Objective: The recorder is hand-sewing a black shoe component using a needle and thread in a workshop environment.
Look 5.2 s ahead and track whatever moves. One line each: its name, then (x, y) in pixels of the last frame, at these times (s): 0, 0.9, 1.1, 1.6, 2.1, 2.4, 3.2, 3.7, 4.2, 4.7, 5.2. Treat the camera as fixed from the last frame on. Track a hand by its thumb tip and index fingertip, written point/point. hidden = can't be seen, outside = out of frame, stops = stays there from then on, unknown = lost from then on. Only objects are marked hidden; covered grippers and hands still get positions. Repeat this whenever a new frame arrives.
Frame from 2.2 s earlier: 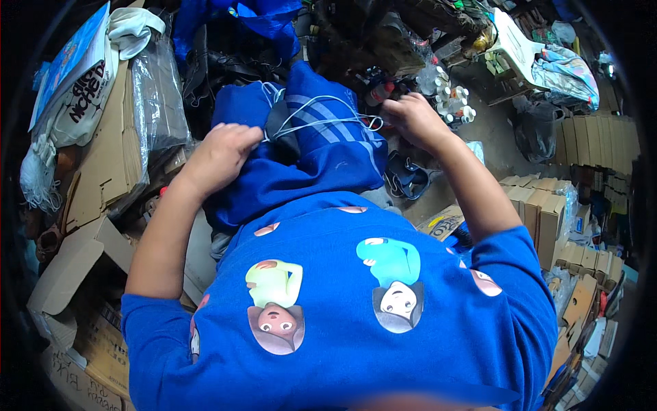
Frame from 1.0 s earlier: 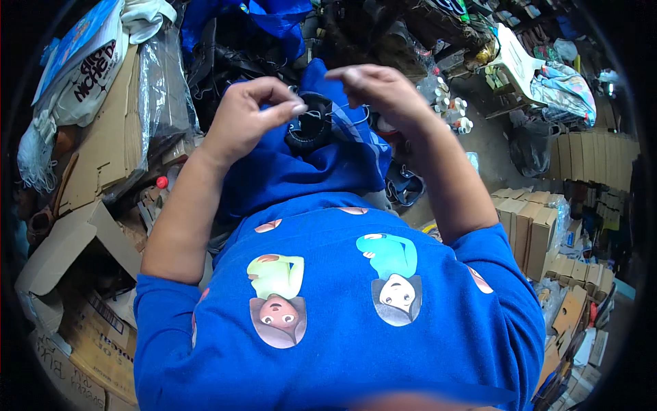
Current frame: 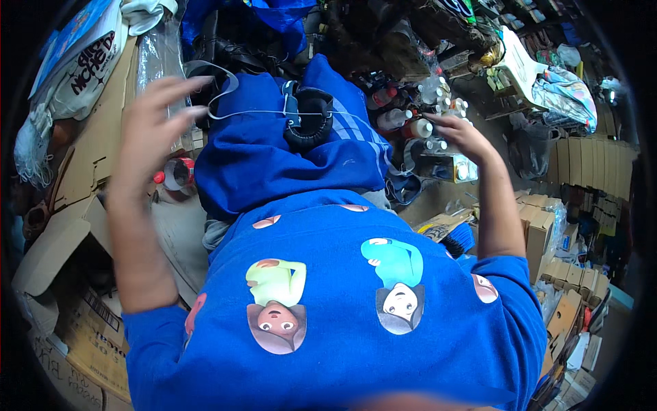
black shoe: (308, 117) (306, 126) (305, 128) (308, 131) (304, 126) (302, 118) (302, 118) (302, 118) (312, 111) (312, 104) (311, 132)
white sewing thread: (287, 113) (326, 117) (325, 118) (328, 123) (328, 120) (315, 117) (314, 115) (304, 112) (304, 112) (276, 101) (245, 88)
left hand: (197, 113)/(201, 81) (316, 114)/(324, 113) (315, 118)/(327, 113) (310, 127)/(326, 118) (313, 110)/(312, 99) (240, 109)/(241, 97) (214, 64)/(214, 93) (241, 114)/(246, 93) (298, 149)/(297, 135) (339, 146)/(327, 131) (329, 116)/(324, 108)
right hand: (436, 131)/(427, 117) (341, 122)/(334, 114) (345, 124)/(337, 116) (347, 119)/(333, 120) (330, 121)/(328, 115) (450, 77)/(424, 69) (406, 133)/(422, 143) (353, 86)/(341, 60) (332, 122)/(342, 126) (329, 114)/(336, 114) (341, 135)/(350, 141)

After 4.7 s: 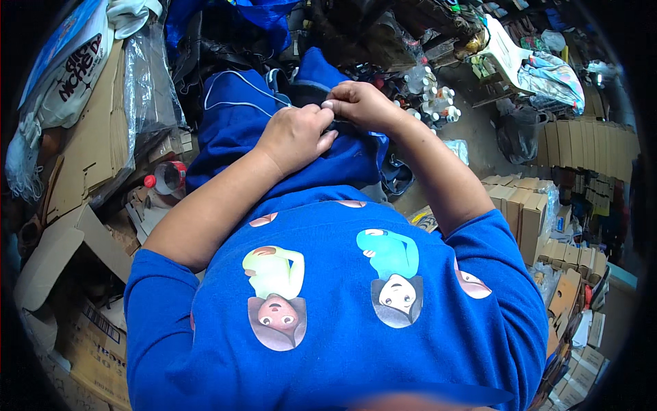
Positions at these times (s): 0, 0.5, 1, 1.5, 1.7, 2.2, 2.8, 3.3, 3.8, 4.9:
black shoe: (305, 97) (305, 124) (302, 119) (302, 120) (302, 120) (302, 120) (306, 120) (306, 110) (306, 110) (313, 110)
white sewing thread: (269, 95) (239, 82) (325, 118) (323, 117) (322, 117) (322, 116) (331, 116) (309, 111) (311, 116) (316, 115)
left hand: (333, 137)/(320, 123) (322, 108)/(317, 100) (316, 106)/(321, 104) (315, 107)/(321, 104) (315, 107)/(322, 105) (318, 105)/(323, 104) (319, 112)/(332, 105) (265, 114)/(288, 101) (294, 126)/(300, 118) (295, 118)/(309, 111)
right hand: (322, 106)/(329, 107) (334, 125)/(344, 132) (350, 118)/(341, 111) (350, 122)/(339, 112) (348, 122)/(335, 112) (348, 116)/(338, 109) (350, 116)/(341, 112) (345, 128)/(331, 115) (345, 128)/(328, 115) (342, 123)/(326, 114)

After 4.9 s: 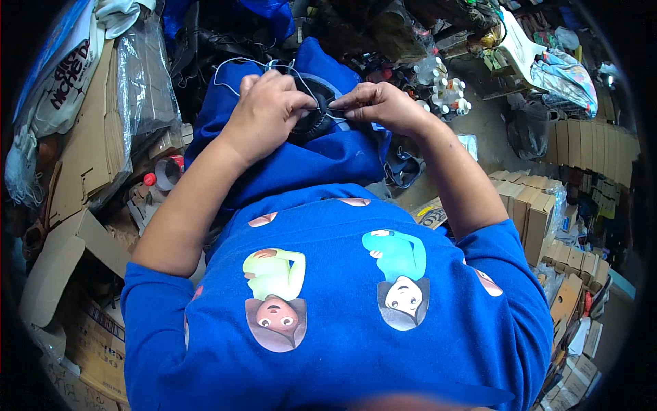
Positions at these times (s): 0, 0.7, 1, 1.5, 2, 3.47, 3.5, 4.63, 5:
black shoe: (316, 107) (320, 111) (317, 108) (313, 104) (314, 104) (287, 109) (287, 109) (298, 117) (301, 115)
white sewing thread: (320, 111) (305, 73) (301, 69) (321, 98) (322, 94) (297, 110) (297, 108) (325, 101) (324, 105)
left hand: (298, 114)/(312, 107) (310, 109)/(312, 101) (306, 110)/(305, 105) (299, 107)/(301, 103) (306, 107)/(303, 103) (213, 150)/(212, 144) (218, 156)/(212, 144) (315, 104)/(313, 95) (316, 101)/(323, 100)
right hand: (348, 119)/(332, 109) (330, 113)/(334, 109) (327, 106)/(328, 99) (357, 122)/(356, 113) (363, 78)/(365, 69) (416, 82)/(408, 85) (393, 101)/(390, 102) (342, 96)/(336, 90) (341, 112)/(333, 103)

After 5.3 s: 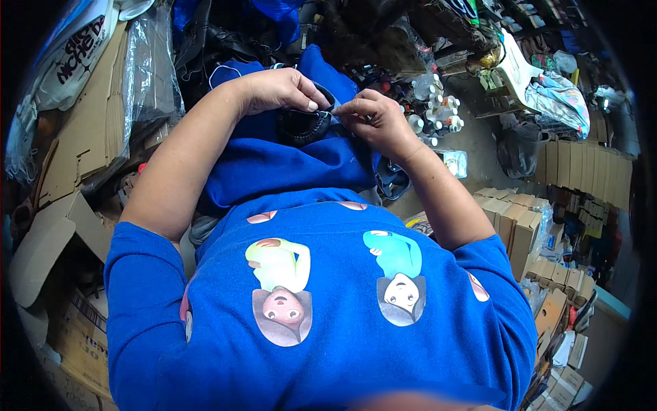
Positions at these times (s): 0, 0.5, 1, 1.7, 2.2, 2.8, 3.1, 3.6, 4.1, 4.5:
white sewing thread: (326, 111) (328, 116) (323, 115) (313, 106) (312, 102) (299, 109) (294, 108) (295, 109) (303, 108) (303, 108)
left hand: (314, 112)/(329, 108) (308, 116)/(329, 112) (311, 108)/(319, 94) (283, 57)/(296, 63) (258, 54)/(256, 86) (211, 93)/(227, 81) (180, 117)/(183, 94) (199, 114)/(195, 85) (210, 110)/(207, 81) (258, 128)/(264, 106)
right hand: (348, 125)/(336, 112) (349, 117)/(338, 115) (332, 116)/(323, 112) (380, 52)/(356, 59) (389, 65)/(388, 91) (411, 103)/(415, 93) (492, 264)/(510, 281) (414, 293)/(461, 308) (428, 332)/(455, 332) (351, 37)/(321, 52)

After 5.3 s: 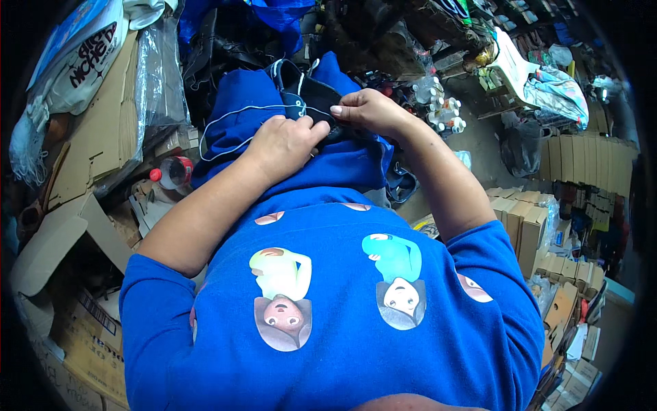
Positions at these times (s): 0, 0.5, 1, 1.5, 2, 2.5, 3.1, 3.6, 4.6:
black shoe: (313, 103) (319, 124) (314, 122) (312, 121) (313, 121) (314, 123) (315, 125) (313, 122) (318, 114)
white sewing thread: (293, 107) (231, 111) (335, 118) (334, 120) (335, 120) (332, 119) (335, 122) (335, 120) (322, 115)
left hand: (311, 151)/(315, 132) (332, 115)/(330, 105) (327, 112)/(333, 110) (323, 111)/(333, 109) (323, 111)/(332, 110) (331, 110)/(335, 110) (327, 115)/(336, 111) (325, 114)/(338, 110) (308, 114)/(311, 100)
right hand: (329, 111)/(341, 121) (344, 129)/(353, 131) (355, 123)/(345, 113) (356, 123)/(347, 115) (356, 121)/(346, 115) (358, 131)/(347, 121) (356, 122)/(346, 115) (357, 120)/(346, 117) (349, 125)/(339, 113)

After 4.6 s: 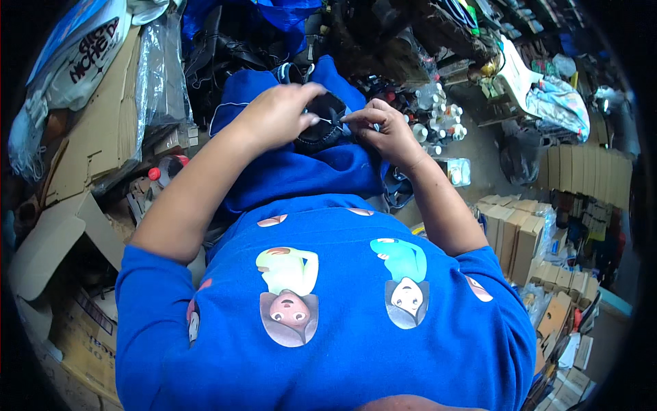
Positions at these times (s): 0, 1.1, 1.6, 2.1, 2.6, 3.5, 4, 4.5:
black shoe: (322, 119) (317, 119) (318, 120) (320, 118) (324, 119) (333, 111) (321, 110) (329, 120)
white sewing thread: (326, 120) (324, 122) (323, 122) (320, 118) (306, 89) (346, 117) (318, 100) (322, 117)
left hand: (312, 118)/(316, 105) (298, 121)/(312, 117) (301, 125)/(316, 120) (303, 130)/(313, 116) (324, 128)/(321, 125) (324, 120)/(327, 119) (303, 126)/(310, 126) (299, 98)/(303, 99)
right hand: (353, 131)/(344, 119) (358, 128)/(341, 122) (359, 130)/(340, 122) (351, 133)/(340, 119) (338, 123)/(340, 117) (385, 96)/(388, 93) (356, 121)/(352, 119) (402, 51)/(383, 54)

